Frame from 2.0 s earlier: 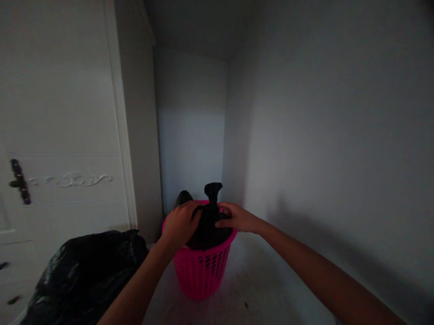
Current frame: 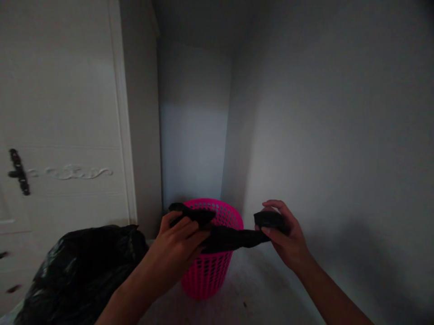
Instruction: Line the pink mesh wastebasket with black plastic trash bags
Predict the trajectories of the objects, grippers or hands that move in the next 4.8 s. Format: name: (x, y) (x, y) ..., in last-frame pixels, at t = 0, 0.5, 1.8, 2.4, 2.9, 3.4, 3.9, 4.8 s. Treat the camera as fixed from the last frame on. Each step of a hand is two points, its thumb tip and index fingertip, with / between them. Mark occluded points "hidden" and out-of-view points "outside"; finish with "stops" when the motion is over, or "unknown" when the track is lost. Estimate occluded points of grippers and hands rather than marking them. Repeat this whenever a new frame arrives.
small black plastic trash bag: (218, 237) (207, 257) (210, 251) (204, 249) (208, 255) (207, 255) (207, 251) (204, 264)
right hand: (261, 226)/(264, 208) (255, 251)/(256, 255) (254, 232)/(251, 225) (245, 243)/(240, 222) (245, 238)/(244, 228) (248, 245)/(243, 222) (251, 249)/(241, 221) (250, 251)/(238, 224)

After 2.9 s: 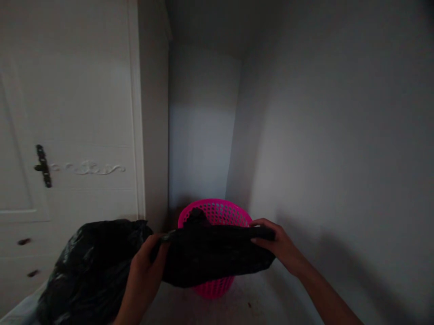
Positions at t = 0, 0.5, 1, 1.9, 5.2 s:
small black plastic trash bag: (214, 253) (213, 252) (214, 249) (210, 261) (215, 236)
left hand: (170, 241)/(170, 239) (171, 236)/(170, 232) (171, 231)/(170, 228) (177, 269)/(171, 238) (189, 245)/(191, 243)
right hand: (251, 239)/(249, 229) (254, 246)/(248, 223) (256, 250)/(247, 222) (255, 251)/(244, 224) (241, 244)/(240, 240)

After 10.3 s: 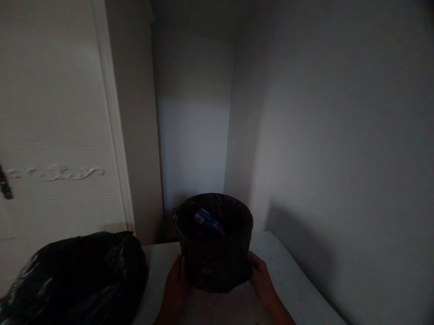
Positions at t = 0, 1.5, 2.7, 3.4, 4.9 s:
right hand: (242, 259)/(236, 253) (243, 258)/(237, 256) (246, 255)/(244, 249) (245, 255)/(244, 249) unknown

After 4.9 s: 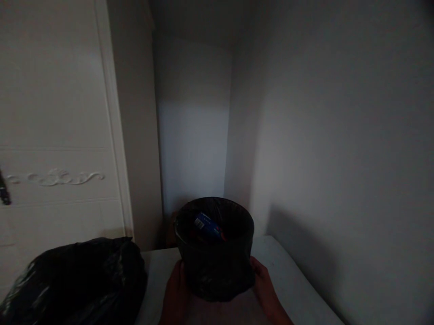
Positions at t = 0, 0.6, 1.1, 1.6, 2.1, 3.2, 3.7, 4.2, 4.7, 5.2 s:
small black plastic trash bag: (215, 249) (212, 247) (215, 244) (216, 239) (215, 231) (199, 223) (199, 226) (194, 226) (196, 222) (205, 214)
left hand: (183, 262)/(190, 259) (170, 277)/(160, 252) (207, 292)/(223, 279) (215, 275)/(213, 250) (218, 267)/(223, 243) unknown

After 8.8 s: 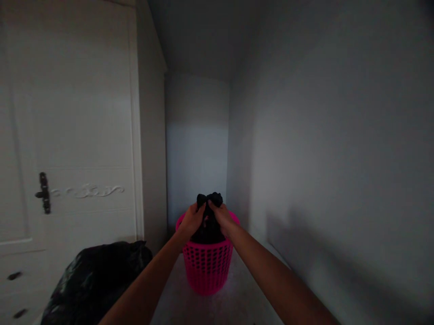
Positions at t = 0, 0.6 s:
right hand: (207, 200)/(207, 204) (206, 213)/(208, 214)

